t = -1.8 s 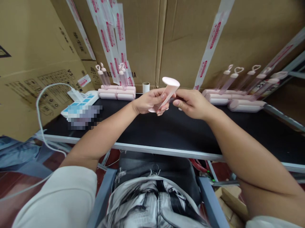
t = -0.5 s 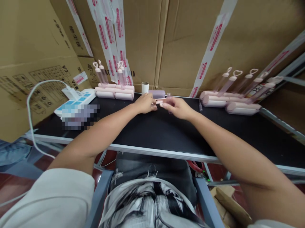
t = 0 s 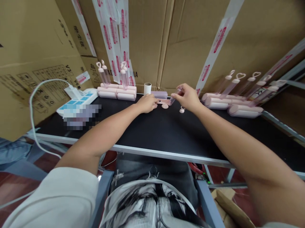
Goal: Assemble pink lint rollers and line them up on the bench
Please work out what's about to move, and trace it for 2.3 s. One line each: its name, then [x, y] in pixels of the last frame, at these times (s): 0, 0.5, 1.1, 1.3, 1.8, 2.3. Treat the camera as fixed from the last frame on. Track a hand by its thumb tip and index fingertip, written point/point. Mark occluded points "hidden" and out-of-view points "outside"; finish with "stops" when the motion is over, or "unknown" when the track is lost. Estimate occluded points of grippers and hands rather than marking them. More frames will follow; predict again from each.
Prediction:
translucent roller handle: [180, 91] [171, 90] [168, 92] [168, 92] [167, 92] hidden
pink heart-loop cap: [182, 110] [182, 110] [182, 110] [182, 110] [181, 110] [158, 96]
left hand: [156, 105]/[157, 104] [156, 106]/[157, 106] [156, 104]/[156, 104] [156, 103]/[156, 105] [152, 101]/[154, 101] [157, 99]/[161, 97]
right hand: [171, 95]/[175, 90] [165, 97]/[168, 92] [163, 98]/[166, 93] [162, 98]/[165, 93] [180, 109]/[180, 110] [156, 98]/[162, 94]

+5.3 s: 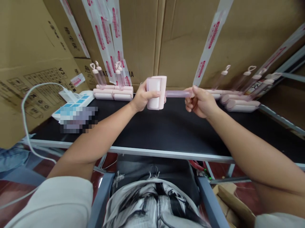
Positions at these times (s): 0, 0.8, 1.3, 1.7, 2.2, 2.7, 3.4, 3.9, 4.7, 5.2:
pink roller bracket: [163, 92] [163, 88] [215, 50] [205, 59] [168, 75] [151, 78] [162, 98] [159, 94] [172, 112] [166, 121]
translucent roller handle: [179, 94] [182, 90] [230, 63] [221, 68] [183, 89] [171, 92] hidden hidden [157, 118] [150, 121]
translucent roller cover: [152, 93] [149, 89] [182, 102] [181, 96] hidden hidden [181, 96] stops
pink heart-loop cap: hidden [198, 90] [197, 92] [195, 94] [194, 95] [183, 95] [196, 104] [199, 103] [202, 103] [202, 103]
white adhesive roll: [154, 93] [154, 89] [205, 46] [198, 56] [161, 67] [141, 69] [161, 81] [166, 87] [178, 110] [170, 111]
left hand: [166, 91]/[161, 84] [160, 86]/[162, 85] [184, 109]/[181, 94] [178, 101]/[180, 93] [196, 74]/[187, 88] [164, 60]/[167, 80] [171, 99]/[162, 103] [168, 104]/[166, 103] [173, 107]/[171, 98] [174, 112]/[168, 106]
right hand: [195, 81]/[188, 93] [200, 86]/[194, 86] [255, 62]/[241, 68] [246, 59]/[233, 74] [197, 91]/[183, 100] [175, 100]/[180, 101] [195, 105]/[194, 105] [198, 104]/[199, 103] [169, 113]/[171, 102] [164, 117]/[164, 110]

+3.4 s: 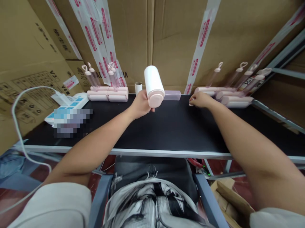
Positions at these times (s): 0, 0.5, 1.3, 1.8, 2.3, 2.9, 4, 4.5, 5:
pink roller bracket: [155, 98] [152, 94] [166, 111] [160, 121] [155, 121] [147, 114] hidden hidden hidden
translucent roller handle: hidden hidden [150, 119] [144, 122] [140, 123] [140, 126] [135, 127] stops
white adhesive roll: [153, 81] [159, 87] [171, 110] [164, 111] [161, 114] [169, 101] [166, 110] [166, 111] [169, 113]
left hand: [164, 99]/[155, 103] [161, 104]/[160, 103] [166, 107]/[164, 98] [168, 112]/[161, 106] [164, 119]/[156, 106] [152, 107]/[144, 100] [158, 112]/[161, 109] [158, 113]/[161, 109] [154, 115]/[159, 108]
right hand: [191, 103]/[190, 103] [193, 102]/[194, 101] [163, 113]/[165, 102] [158, 117]/[157, 110] [156, 121]/[153, 108] [163, 106]/[162, 94] [162, 117]/[159, 109] [162, 119]/[160, 112] [179, 119]/[169, 109]

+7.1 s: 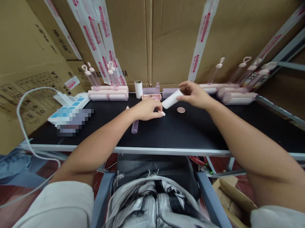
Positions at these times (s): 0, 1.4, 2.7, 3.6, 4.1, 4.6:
pink roller bracket: hidden [140, 104] [155, 99] [181, 98] [177, 97] [174, 98]
translucent roller handle: [135, 126] [148, 115] [166, 94] [201, 81] [185, 99] [183, 91]
white adhesive roll: [172, 99] [186, 89] [190, 85] stops
pink round end plug: [181, 110] [181, 110] [181, 110] [181, 110] [181, 109] [178, 102]
pink round end plug: [163, 113] [171, 110] [171, 110] [171, 110] [171, 110] [172, 104]
left hand: [163, 115]/[160, 114] [146, 105]/[139, 106] [161, 102]/[165, 102] [176, 95]/[175, 95] [173, 101]/[172, 103] [168, 104]/[167, 106]
right hand: [175, 100]/[176, 88] [186, 81]/[183, 76] [167, 103]/[159, 100] [195, 84]/[202, 82] [184, 103]/[187, 101] [179, 96]/[184, 95]

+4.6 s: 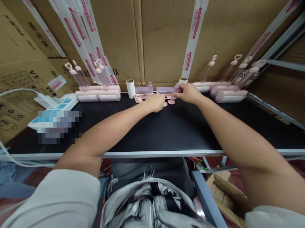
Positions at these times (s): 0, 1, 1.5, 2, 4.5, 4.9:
pink heart-loop cap: hidden [180, 103] [165, 98] [165, 99] hidden hidden
pink roller bracket with handle: hidden hidden hidden hidden [222, 75] [162, 92]
translucent roller cover: hidden hidden hidden hidden [220, 82] [150, 98]
pink heart-loop cap: hidden hidden hidden hidden [278, 33] [198, 72]
left hand: [161, 104]/[161, 106] [169, 101]/[173, 95] [165, 95]/[163, 97] [163, 98]/[162, 99] [142, 97]/[141, 98] [158, 105]/[150, 92]
right hand: [173, 95]/[177, 95] [179, 102]/[180, 102] [182, 88]/[178, 88] [177, 96]/[175, 95] [233, 62]/[237, 62] [166, 84]/[170, 91]

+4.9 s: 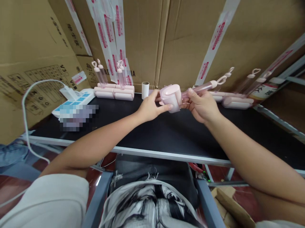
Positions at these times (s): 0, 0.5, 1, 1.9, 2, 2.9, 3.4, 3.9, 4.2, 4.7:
pink roller bracket with handle: [178, 96] [204, 83] [185, 95] [156, 95] [155, 95] [154, 118] [157, 129] [159, 127] [161, 124] [170, 123]
translucent roller cover: [168, 100] [155, 94] [161, 104] [164, 105] stops
white adhesive roll: [171, 100] [193, 87] [178, 99] [148, 96] [147, 96] [150, 112] [155, 122] [156, 118] [158, 115] [156, 106]
pink heart-loop cap: [219, 81] [252, 72] [229, 76] [193, 98] [191, 94] [180, 115] hidden hidden hidden hidden
left hand: [173, 108]/[165, 94] [158, 99]/[154, 83] [161, 110]/[162, 99] [162, 96]/[154, 94] [161, 94]/[154, 92] [163, 116]/[161, 105] [168, 130]/[165, 126] [167, 127]/[166, 120] [169, 120]/[165, 116] [169, 103]/[160, 99]
right hand: [185, 89]/[186, 95] [218, 70]/[215, 81] [197, 84]/[195, 92] [188, 96]/[181, 98] [191, 93]/[186, 91] [179, 103]/[179, 103] [166, 125]/[169, 116] [169, 121]/[171, 113] [171, 116]/[172, 109] [175, 110]/[176, 107]

